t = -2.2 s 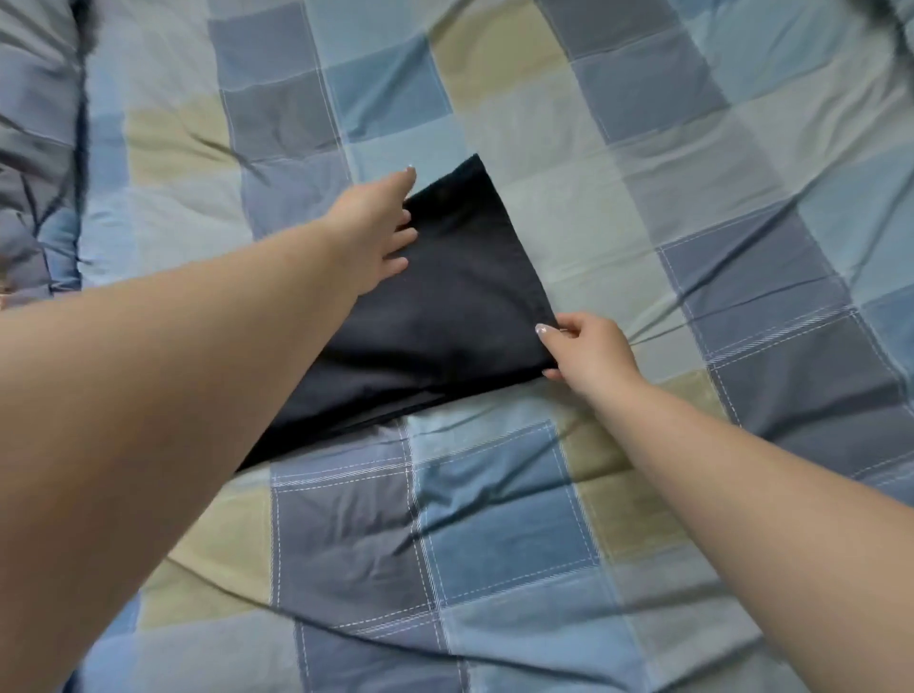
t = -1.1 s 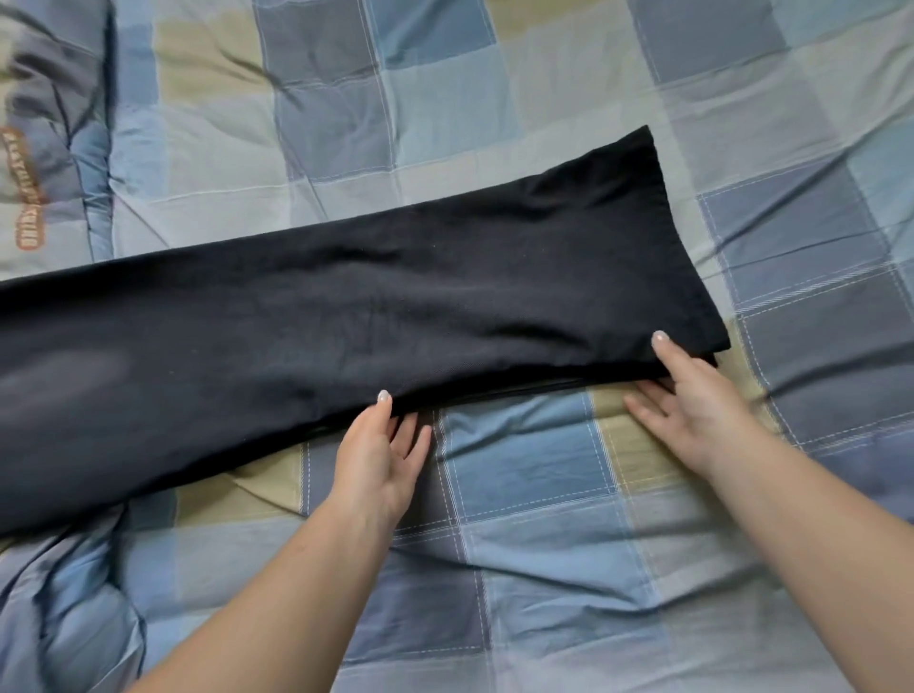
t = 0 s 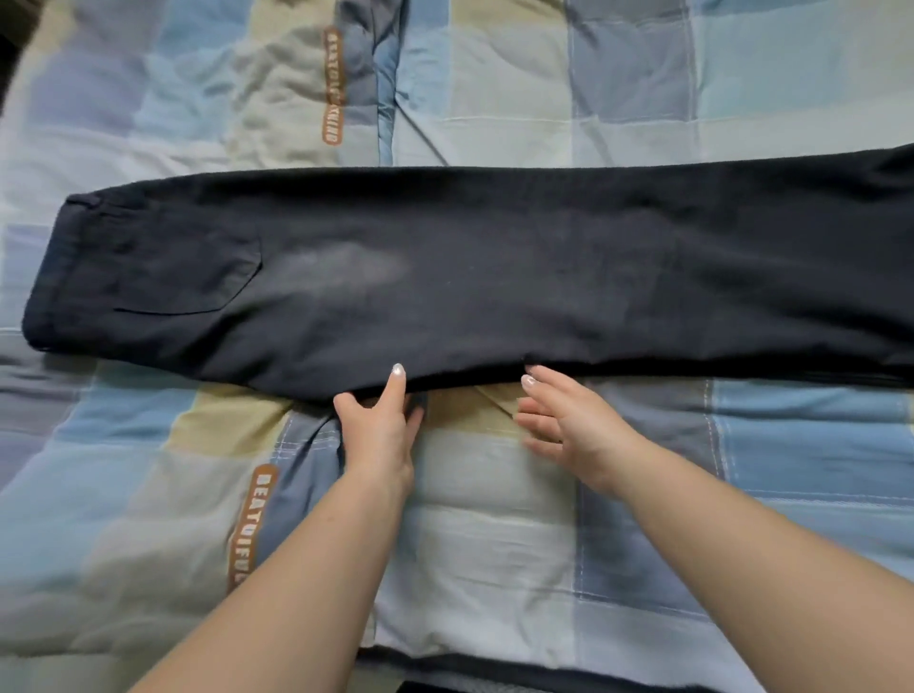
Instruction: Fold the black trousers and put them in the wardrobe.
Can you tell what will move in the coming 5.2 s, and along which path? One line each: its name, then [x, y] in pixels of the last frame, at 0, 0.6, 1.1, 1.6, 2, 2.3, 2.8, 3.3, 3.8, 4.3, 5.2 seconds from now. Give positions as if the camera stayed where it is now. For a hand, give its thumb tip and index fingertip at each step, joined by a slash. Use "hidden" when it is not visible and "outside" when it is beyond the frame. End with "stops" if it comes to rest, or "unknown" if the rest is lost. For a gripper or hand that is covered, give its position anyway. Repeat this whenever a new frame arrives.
black trousers: [486, 272] [298, 287] [275, 292] [272, 289] [296, 317] [254, 286] [214, 287] [781, 195] outside [850, 268] [852, 260]
left hand: [402, 365]/[380, 376] [254, 430]/[246, 402] [204, 356]/[200, 366] [174, 361]/[172, 363] [130, 330]/[145, 346] [93, 317]/[114, 320] [183, 225]/[133, 142] [872, 336]/outside [891, 358]/outside [863, 416]/outside [654, 433]/[655, 446]
right hand: [519, 379]/[520, 365] [263, 396]/[293, 392] [293, 451]/[286, 444] [293, 403]/[305, 443] [260, 288]/[282, 230] [227, 303]/[266, 250] [209, 92]/[156, 131] outside outside outside [812, 428]/[789, 384]

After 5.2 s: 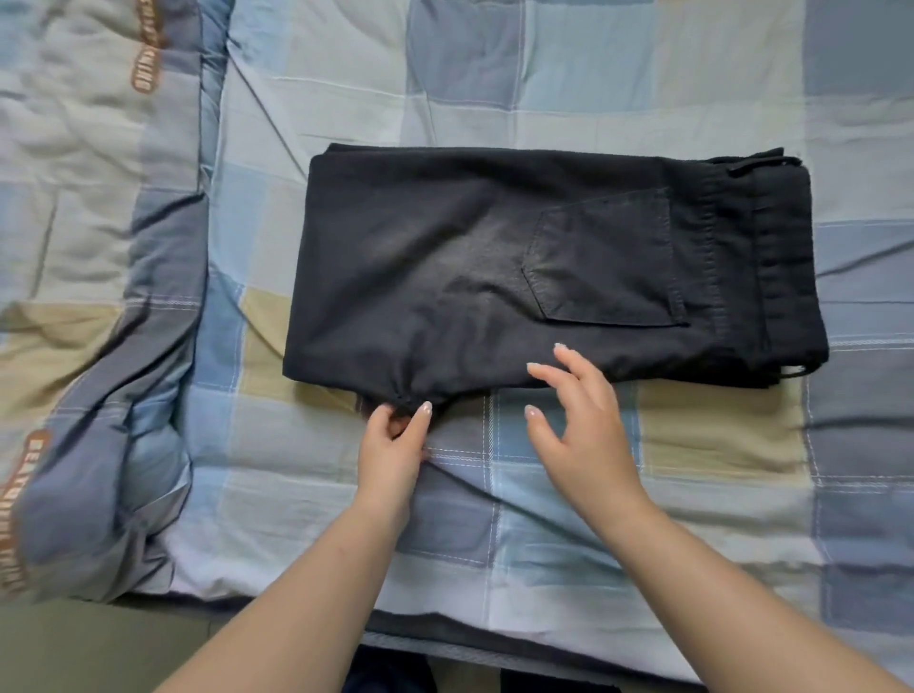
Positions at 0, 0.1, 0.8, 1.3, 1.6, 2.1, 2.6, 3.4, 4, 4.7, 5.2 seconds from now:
black trousers: [550, 267] [545, 268] [504, 269] [504, 269] [541, 267] [616, 189] [770, 216] [690, 289] [690, 289] [688, 294] [727, 545]
left hand: [429, 407]/[423, 419] [422, 409]/[410, 437] [398, 361]/[378, 312] [401, 258]/[365, 208] [323, 262]/[297, 259] [385, 204]/[408, 173] [897, 199]/[907, 85] [708, 256]/[724, 170] [676, 318]/[650, 250] [601, 270]/[578, 279] [629, 428]/[619, 409]
right hand: [528, 408]/[524, 369] [498, 415]/[494, 378] [483, 353]/[502, 300] [474, 253]/[506, 189] [478, 228]/[509, 182] [504, 300]/[519, 271] outside/[850, 109] [756, 272]/[786, 206] [679, 281]/[718, 227] [760, 307]/[754, 305] [846, 630]/[812, 597]

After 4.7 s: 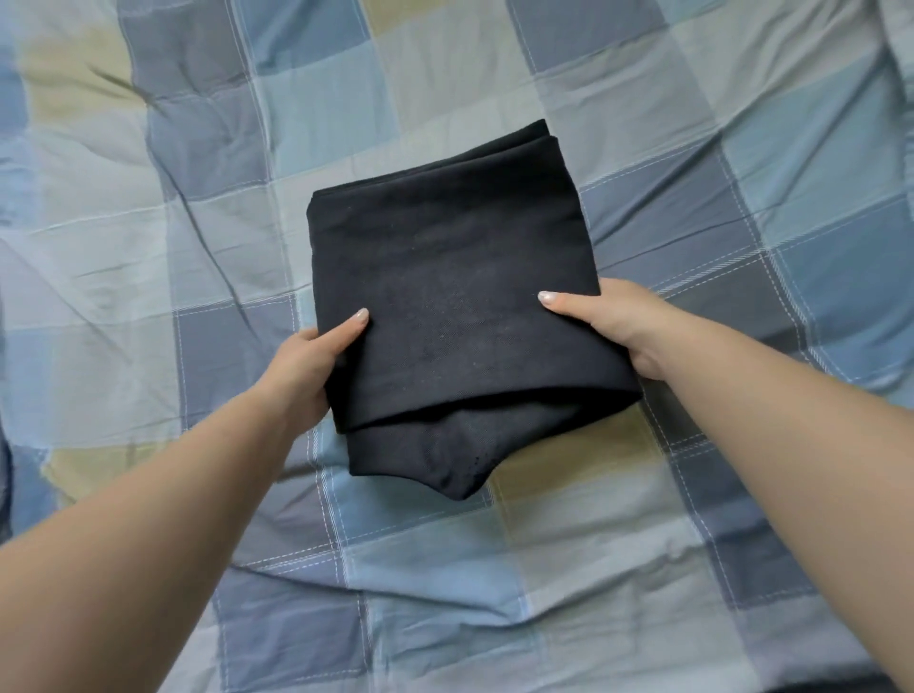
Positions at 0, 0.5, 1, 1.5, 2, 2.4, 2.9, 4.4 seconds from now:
black trousers: [464, 307] [489, 600] hidden hidden hidden hidden hidden hidden
left hand: [372, 314]/[373, 325] [354, 504]/[367, 475] unknown
right hand: [536, 296]/[540, 293] [633, 671]/[615, 630] unknown

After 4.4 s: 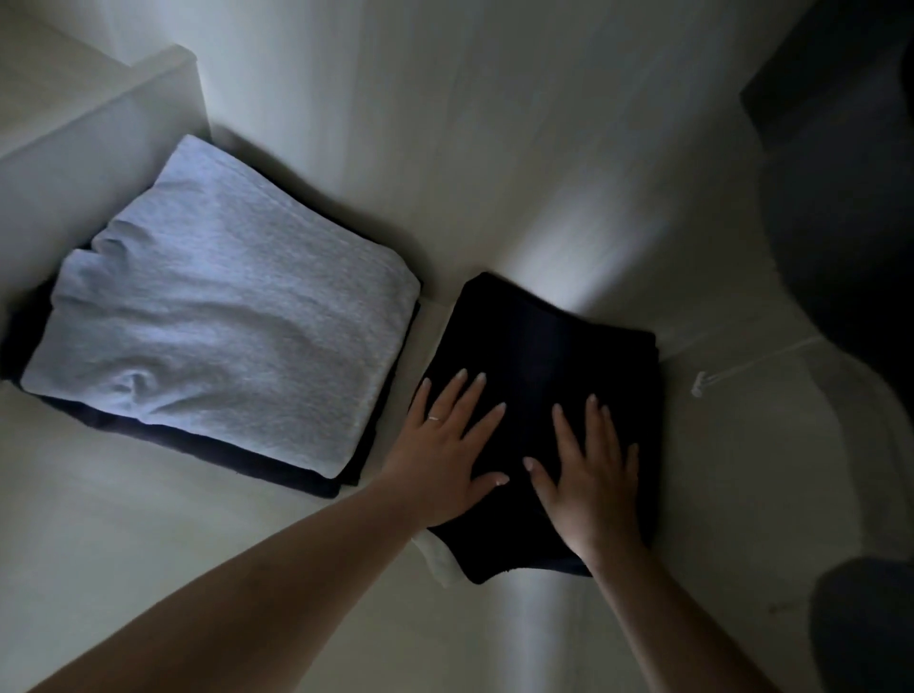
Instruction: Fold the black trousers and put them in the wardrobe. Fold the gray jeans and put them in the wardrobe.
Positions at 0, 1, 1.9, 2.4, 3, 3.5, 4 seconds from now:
right hand: [530, 460]/[559, 416] outside unknown

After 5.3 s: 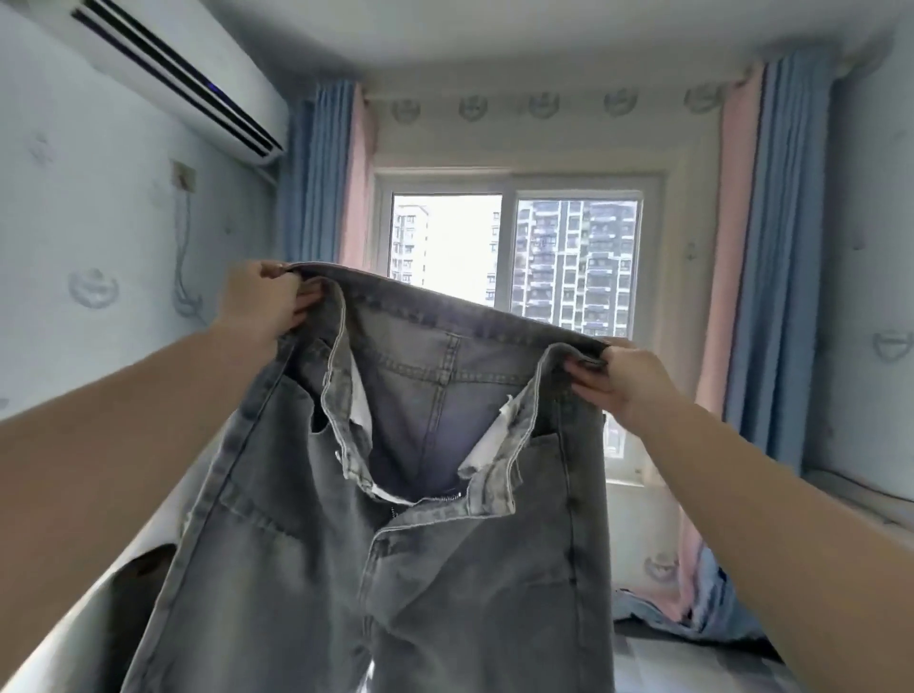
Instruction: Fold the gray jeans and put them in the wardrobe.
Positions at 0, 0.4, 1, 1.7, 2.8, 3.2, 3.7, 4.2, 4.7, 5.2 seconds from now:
gray jeans: [400, 550] [484, 474] [562, 541] outside outside outside outside outside outside outside
left hand: [297, 276]/[303, 270] [412, 249]/[416, 244] [341, 430]/[349, 423] outside outside outside outside outside outside outside
right hand: [605, 365]/[588, 343] [676, 325]/[663, 300] [537, 289]/[524, 286] [211, 638]/[192, 641] outside outside outside outside outside outside

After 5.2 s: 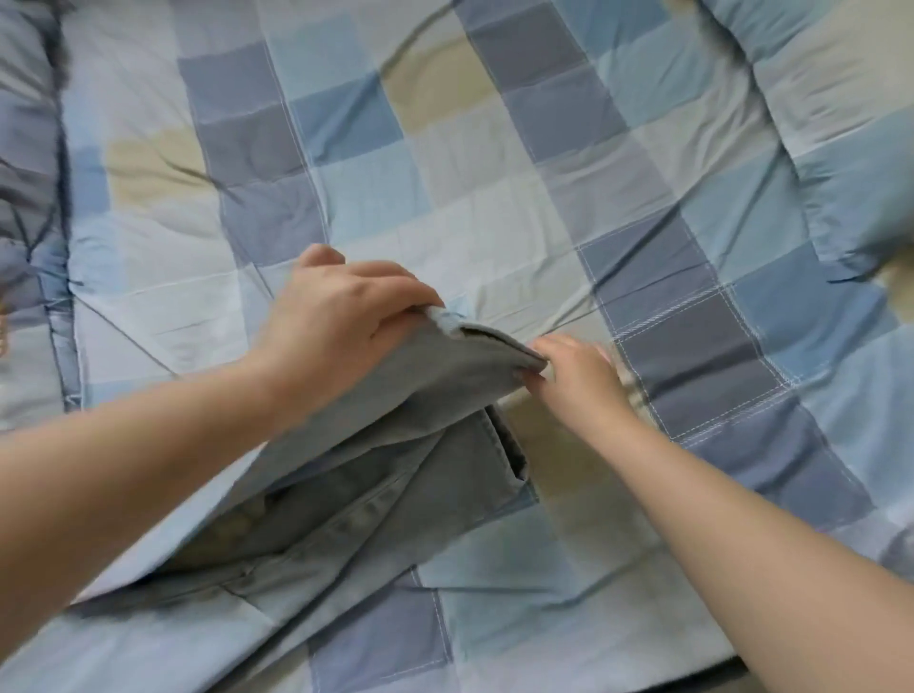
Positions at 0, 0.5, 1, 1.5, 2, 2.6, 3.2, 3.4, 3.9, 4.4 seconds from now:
gray jeans: [286, 536] [307, 409] [241, 435] [306, 472] [348, 456] [268, 464] [268, 464] [250, 454] [242, 467] [226, 473]
left hand: [420, 306]/[429, 306] [412, 143]/[411, 94] [448, 435]/[438, 403] [440, 369]/[455, 371] [507, 370]/[518, 352] [245, 466]/[254, 454] outside outside outside outside
right hand: [523, 372]/[525, 368] [507, 256]/[511, 249] [483, 469]/[502, 474] [608, 529]/[618, 548] [643, 536]/[655, 524] [453, 574]/[451, 556] outside outside outside outside

